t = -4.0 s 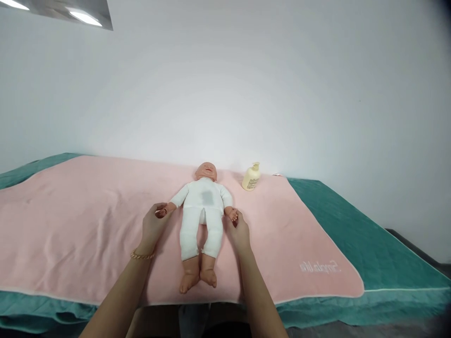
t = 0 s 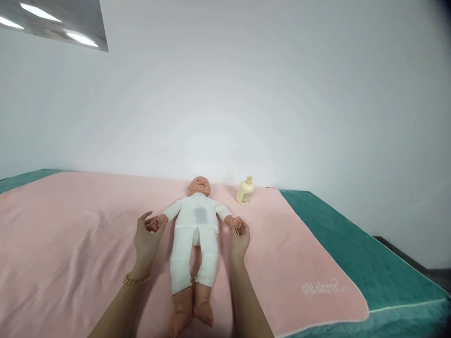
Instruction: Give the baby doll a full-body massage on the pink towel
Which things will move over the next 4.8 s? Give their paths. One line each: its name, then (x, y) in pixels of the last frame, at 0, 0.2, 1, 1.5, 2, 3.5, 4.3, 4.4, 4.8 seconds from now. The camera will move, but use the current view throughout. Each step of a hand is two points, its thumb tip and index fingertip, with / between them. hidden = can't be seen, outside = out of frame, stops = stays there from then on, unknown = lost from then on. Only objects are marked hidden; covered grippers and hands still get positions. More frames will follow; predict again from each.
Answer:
left hand: (165, 220)/(150, 212) (162, 201)/(145, 196) (183, 185)/(181, 191) (180, 184)/(181, 187) (167, 189)/(163, 187) (156, 227)/(151, 220) (141, 207)/(144, 204) stops
right hand: (233, 221)/(237, 218) (237, 202)/(239, 199) unknown

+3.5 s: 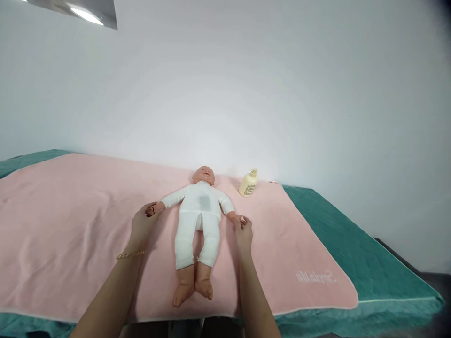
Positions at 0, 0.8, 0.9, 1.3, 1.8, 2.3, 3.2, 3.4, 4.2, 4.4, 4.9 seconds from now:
left hand: (162, 210)/(157, 204) (148, 191)/(151, 189) (148, 191)/(151, 188) (150, 192)/(151, 191) stops
right hand: (238, 216)/(241, 216) (248, 201)/(249, 202) stops

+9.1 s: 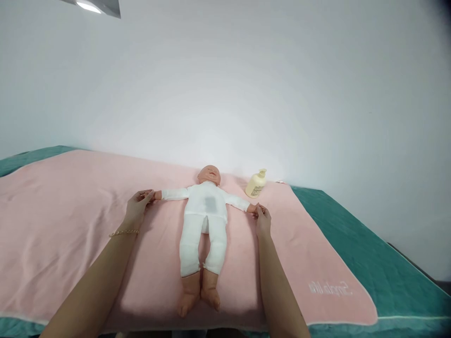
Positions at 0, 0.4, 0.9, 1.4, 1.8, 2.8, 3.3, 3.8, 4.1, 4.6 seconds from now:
left hand: (154, 193)/(152, 192) (151, 192)/(152, 192) (151, 196)/(149, 192) (150, 207)/(134, 196) (159, 253)/(150, 238) (185, 301)/(169, 283) (167, 291)/(155, 277) (168, 276)/(153, 260) (180, 253)/(170, 242) (201, 225)/(194, 213)
right hand: (257, 204)/(258, 207) (256, 205)/(257, 206) (257, 204)/(257, 206) (256, 205)/(256, 205) (257, 206)/(256, 207) (257, 207)/(256, 207) (258, 204)/(259, 202) (255, 203)/(259, 196) (235, 207)/(236, 198) (218, 215)/(213, 207)

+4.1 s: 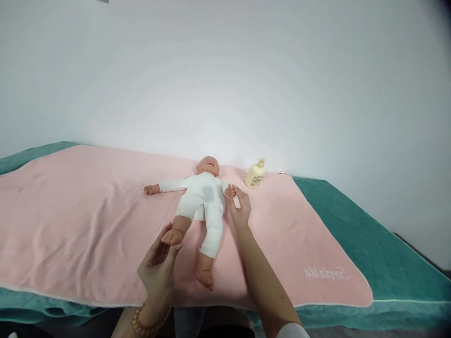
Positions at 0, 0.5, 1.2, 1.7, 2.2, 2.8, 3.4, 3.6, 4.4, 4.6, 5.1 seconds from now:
left hand: (177, 238)/(168, 228) (198, 213)/(191, 201) (182, 257)/(173, 244) (169, 285)/(165, 273) (165, 285)/(160, 267) (179, 253)/(174, 238) (190, 225)/(181, 210) (189, 233)/(181, 216) (168, 273)/(170, 247) (168, 277)/(172, 252) (171, 278)/(171, 254)
right hand: (232, 196)/(233, 186) (216, 203)/(210, 196) (243, 195)/(248, 187) (256, 197)/(259, 198) (255, 193)/(261, 193) (222, 202)/(218, 195) (218, 204)/(213, 195) (225, 202)/(222, 193) (250, 200)/(253, 202) (248, 203)/(252, 203) (249, 201)/(257, 196)

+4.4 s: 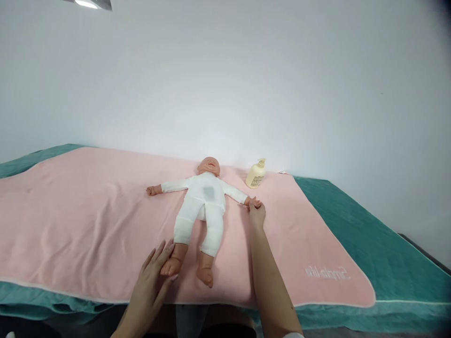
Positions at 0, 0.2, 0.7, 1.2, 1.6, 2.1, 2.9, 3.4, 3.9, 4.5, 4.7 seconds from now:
left hand: (169, 271)/(171, 245) (170, 275)/(174, 251) (173, 275)/(173, 252) (176, 256)/(171, 232) (189, 229)/(181, 204) (191, 228)/(184, 205) (169, 268)/(168, 242) (170, 272)/(173, 249) (170, 274)/(171, 251) (172, 262)/(172, 239) (178, 247)/(175, 226)
right hand: (251, 200)/(253, 202) (249, 203)/(253, 202) (250, 200)/(258, 195) (229, 201)/(229, 192) (218, 205)/(215, 196) (218, 205)/(215, 195) (255, 196)/(253, 196) (254, 198)/(254, 198) (255, 197)/(253, 198) (241, 197)/(246, 188) (228, 202)/(228, 192)

